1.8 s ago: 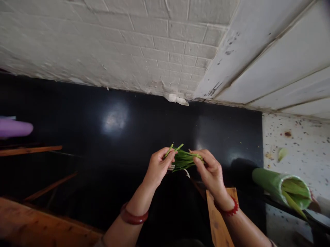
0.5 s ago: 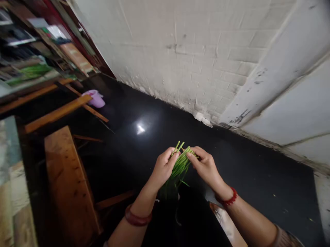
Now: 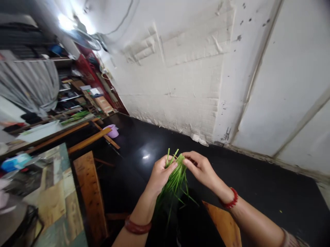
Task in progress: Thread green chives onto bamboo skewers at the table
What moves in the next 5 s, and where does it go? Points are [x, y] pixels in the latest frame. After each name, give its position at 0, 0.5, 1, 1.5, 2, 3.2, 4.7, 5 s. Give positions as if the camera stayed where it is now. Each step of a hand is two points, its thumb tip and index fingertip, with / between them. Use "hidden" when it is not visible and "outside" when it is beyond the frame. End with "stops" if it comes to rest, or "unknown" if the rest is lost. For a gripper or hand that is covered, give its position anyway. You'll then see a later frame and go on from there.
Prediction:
bunch of green chives: [175, 178] [148, 246] outside outside outside [259, 233] [199, 191] [196, 195]
thin bamboo skewer: [175, 166] outside outside outside outside [281, 208] [208, 174] [205, 176]
left hand: [178, 163]/[176, 164] [157, 207]/[155, 207] [132, 235]/[134, 231] [154, 224]/[155, 215] [180, 246]/[179, 230] [252, 197]/[252, 197] [198, 171]/[200, 170] [195, 173]/[197, 171]
right hand: [185, 159]/[180, 158] [145, 207]/[151, 210] [145, 198]/[150, 199] [289, 205]/[280, 195] outside/[198, 246] [271, 204]/[256, 193] [207, 175]/[201, 170] [204, 178]/[198, 172]

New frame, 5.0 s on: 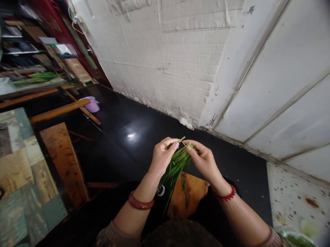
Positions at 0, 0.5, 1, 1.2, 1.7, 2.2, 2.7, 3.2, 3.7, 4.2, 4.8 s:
bunch of green chives: [178, 162] [179, 166] [176, 167] [176, 168] [176, 170] [177, 173] [174, 173] [175, 173] [172, 173] [168, 173] [167, 176]
thin bamboo skewer: [189, 147] [190, 151] [187, 152] [187, 153] [187, 154] [188, 156] [187, 158] [201, 167] [199, 169] [188, 161] [188, 162]
left hand: [180, 143]/[182, 143] [180, 147]/[182, 147] [177, 148]/[179, 146] [177, 147]/[179, 148] [177, 149]/[179, 148] [177, 150]/[178, 151] [173, 151]/[174, 153] [170, 151]/[172, 154] [170, 152]/[172, 156] [166, 152]/[172, 155] [170, 156]/[169, 163]
right hand: [187, 148]/[182, 144] [188, 152]/[182, 146] [185, 152]/[179, 147] [185, 154]/[179, 148] [185, 154]/[179, 148] [184, 155]/[179, 147] [180, 155]/[174, 146] [178, 155]/[173, 144] [175, 155]/[172, 141] [173, 154]/[170, 149] [171, 155]/[167, 154]

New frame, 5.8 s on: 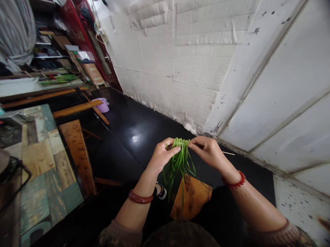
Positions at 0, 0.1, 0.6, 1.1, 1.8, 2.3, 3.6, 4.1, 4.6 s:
left hand: [181, 147]/[180, 145] [182, 148]/[181, 142] [184, 147]/[186, 148] [183, 146]/[186, 150] [184, 146]/[186, 153] [180, 144]/[185, 150] [180, 144]/[183, 148] [179, 144]/[179, 153] [182, 144]/[183, 153]

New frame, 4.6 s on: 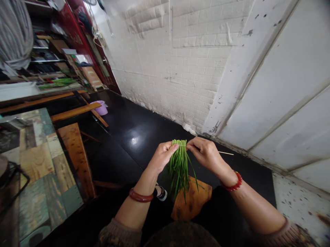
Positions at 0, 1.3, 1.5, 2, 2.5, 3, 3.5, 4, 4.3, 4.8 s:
left hand: [180, 145]/[181, 153] [184, 149]/[183, 154] [186, 149]/[185, 155] [186, 149]/[185, 153] [183, 145]/[185, 144] [183, 145]/[185, 148] [183, 145]/[187, 145] [176, 149]/[180, 139] [175, 144]/[180, 142] [181, 145]/[184, 147]
right hand: [189, 147]/[188, 151] [187, 148]/[188, 150] [184, 148]/[186, 147] [186, 147]/[187, 148] [192, 145]/[193, 150] [192, 145]/[193, 150] [189, 148]/[188, 144] [187, 143]/[185, 144] [186, 144]/[184, 142] [190, 148]/[185, 139]

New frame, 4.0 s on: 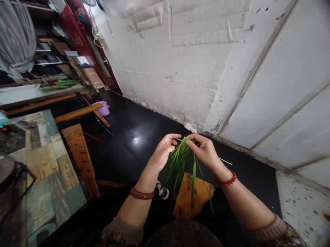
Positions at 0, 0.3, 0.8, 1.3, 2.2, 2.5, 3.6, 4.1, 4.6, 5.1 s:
left hand: [176, 148]/[180, 138] [175, 142]/[179, 141] [181, 144]/[184, 145] [184, 145]/[187, 147] [178, 143]/[183, 140] [180, 142]/[184, 138] [179, 140]/[182, 139] [177, 139]/[181, 138] [179, 139]/[181, 139] [180, 141]/[182, 141]

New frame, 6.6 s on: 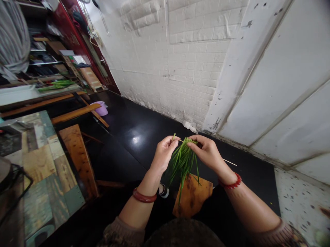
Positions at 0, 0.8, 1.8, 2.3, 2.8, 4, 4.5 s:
left hand: [179, 141]/[180, 140] [184, 146]/[183, 148] [178, 141]/[182, 137] [178, 140]/[181, 139] [178, 140]/[181, 139] [181, 142]/[182, 142] [181, 142]/[182, 142]

